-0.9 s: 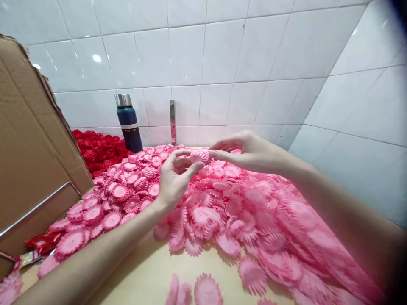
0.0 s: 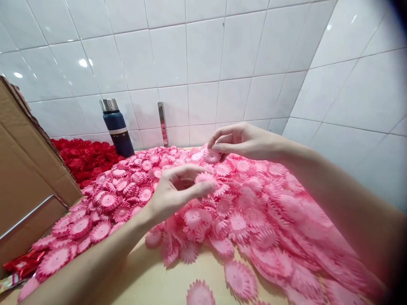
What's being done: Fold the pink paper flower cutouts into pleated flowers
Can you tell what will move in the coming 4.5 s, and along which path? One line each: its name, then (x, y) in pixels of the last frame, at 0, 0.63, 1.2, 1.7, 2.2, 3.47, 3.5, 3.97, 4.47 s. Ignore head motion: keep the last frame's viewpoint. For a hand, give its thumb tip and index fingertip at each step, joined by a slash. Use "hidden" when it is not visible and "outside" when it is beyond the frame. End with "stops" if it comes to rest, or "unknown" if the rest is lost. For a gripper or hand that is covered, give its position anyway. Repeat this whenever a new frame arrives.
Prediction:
pink pleated paper flower: (212, 156) (211, 158) (201, 161) (208, 182) (225, 194) (217, 194) (217, 194) (204, 178) hidden
small pink paper flower cutout: (205, 182) (213, 213) (221, 243) stops
left hand: (214, 190)/(214, 182) (227, 236)/(224, 241) (209, 178)/(197, 154) (214, 192)/(216, 169) (223, 206)/(231, 185) (219, 198)/(224, 211) (218, 198)/(223, 211) (206, 177)/(210, 177) unknown
right hand: (213, 152)/(206, 153) (215, 161)/(203, 153) (212, 159)/(198, 166) (215, 183)/(206, 175) (249, 182)/(244, 183) (237, 220)/(233, 206) (237, 220)/(232, 206) (242, 251)/(241, 246) outside

